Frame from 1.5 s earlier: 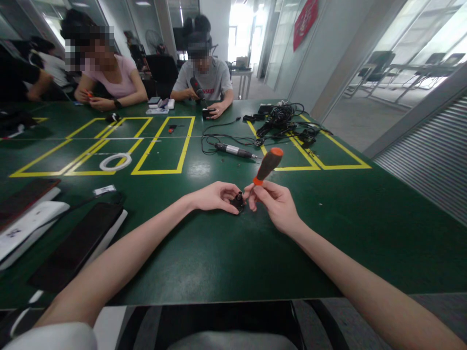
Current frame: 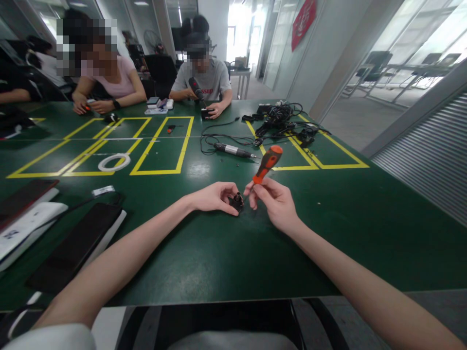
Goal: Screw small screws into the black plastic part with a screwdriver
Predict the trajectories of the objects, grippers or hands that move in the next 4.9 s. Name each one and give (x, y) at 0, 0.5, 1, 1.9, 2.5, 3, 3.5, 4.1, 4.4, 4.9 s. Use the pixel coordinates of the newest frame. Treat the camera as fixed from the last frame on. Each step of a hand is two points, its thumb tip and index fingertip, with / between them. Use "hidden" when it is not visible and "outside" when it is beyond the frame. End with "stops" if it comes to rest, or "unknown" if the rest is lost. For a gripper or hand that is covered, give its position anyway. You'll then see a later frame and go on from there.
orange and black screwdriver: (263, 170) (263, 173) (267, 176) (268, 181) (265, 179) (264, 177) (264, 177) (267, 182) (269, 186) (267, 179)
right hand: (252, 185)/(250, 193) (252, 188)/(250, 195) (253, 190)/(251, 190) (250, 193)/(251, 192) (246, 191)/(252, 195) (248, 189)/(250, 195) (249, 190)/(247, 196) (245, 194)/(251, 198) (247, 195)/(250, 195) (250, 191)/(253, 194)

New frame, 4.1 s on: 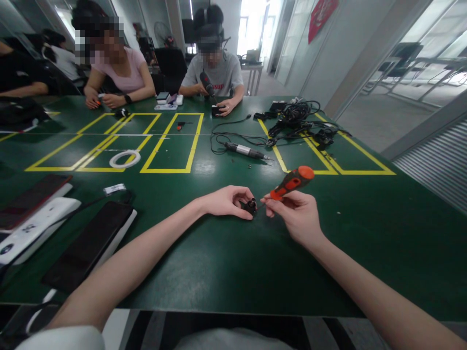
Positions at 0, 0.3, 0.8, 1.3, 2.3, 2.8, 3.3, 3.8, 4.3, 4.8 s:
orange and black screwdriver: (285, 188) (287, 192) (285, 184) (282, 184) (284, 176) (283, 173) (285, 182) (291, 183) (283, 183) (283, 182)
right hand: (259, 199)/(265, 203) (263, 201)/(264, 200) (266, 197)/(267, 199) (264, 196)/(263, 202) (268, 192)/(260, 199) (268, 193)/(261, 195) (268, 196)/(262, 196) (267, 194)/(266, 195) (263, 197)/(264, 198) (263, 196)/(264, 200)

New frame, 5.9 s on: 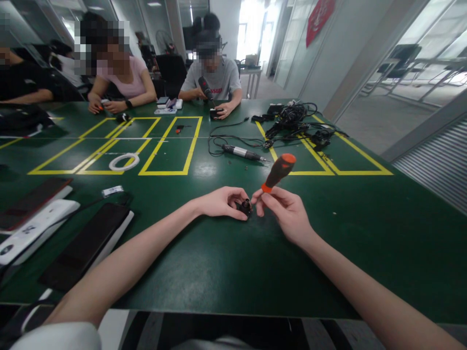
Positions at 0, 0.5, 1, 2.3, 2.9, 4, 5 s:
orange and black screwdriver: (274, 178) (276, 176) (274, 177) (277, 178) (276, 177) (275, 178) (283, 179)

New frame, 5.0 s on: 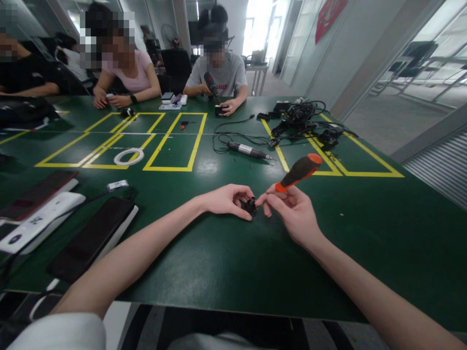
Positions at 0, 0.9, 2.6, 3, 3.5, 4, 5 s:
orange and black screwdriver: (291, 178) (221, 330) hidden (297, 162) (293, 171) (284, 171) (294, 169)
right hand: (266, 194)/(266, 195) (236, 284)/(227, 281) unknown

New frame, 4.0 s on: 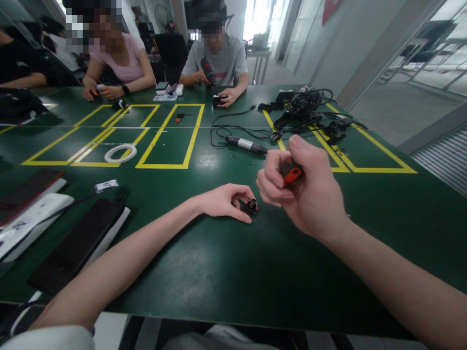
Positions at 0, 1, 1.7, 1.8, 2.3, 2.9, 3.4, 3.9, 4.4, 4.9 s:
orange and black screwdriver: (290, 174) (302, 172) (304, 160) (310, 164) (309, 172) (302, 170) (306, 168) (299, 165) (300, 170) (298, 174)
left hand: (253, 226)/(258, 207) (254, 226)/(255, 208) (252, 224)/(250, 209) (251, 224)/(251, 209) (250, 204)/(260, 202) (250, 207)/(260, 206) (251, 204)/(257, 209) stops
right hand: (296, 115)/(285, 185) (300, 139)/(295, 189) (299, 142)/(303, 176) (300, 138)/(306, 181) (306, 141)/(305, 184) (302, 144)/(298, 170) (306, 129)/(297, 174) (298, 128)/(291, 172) (296, 134)/(290, 186) (292, 144)/(291, 188)

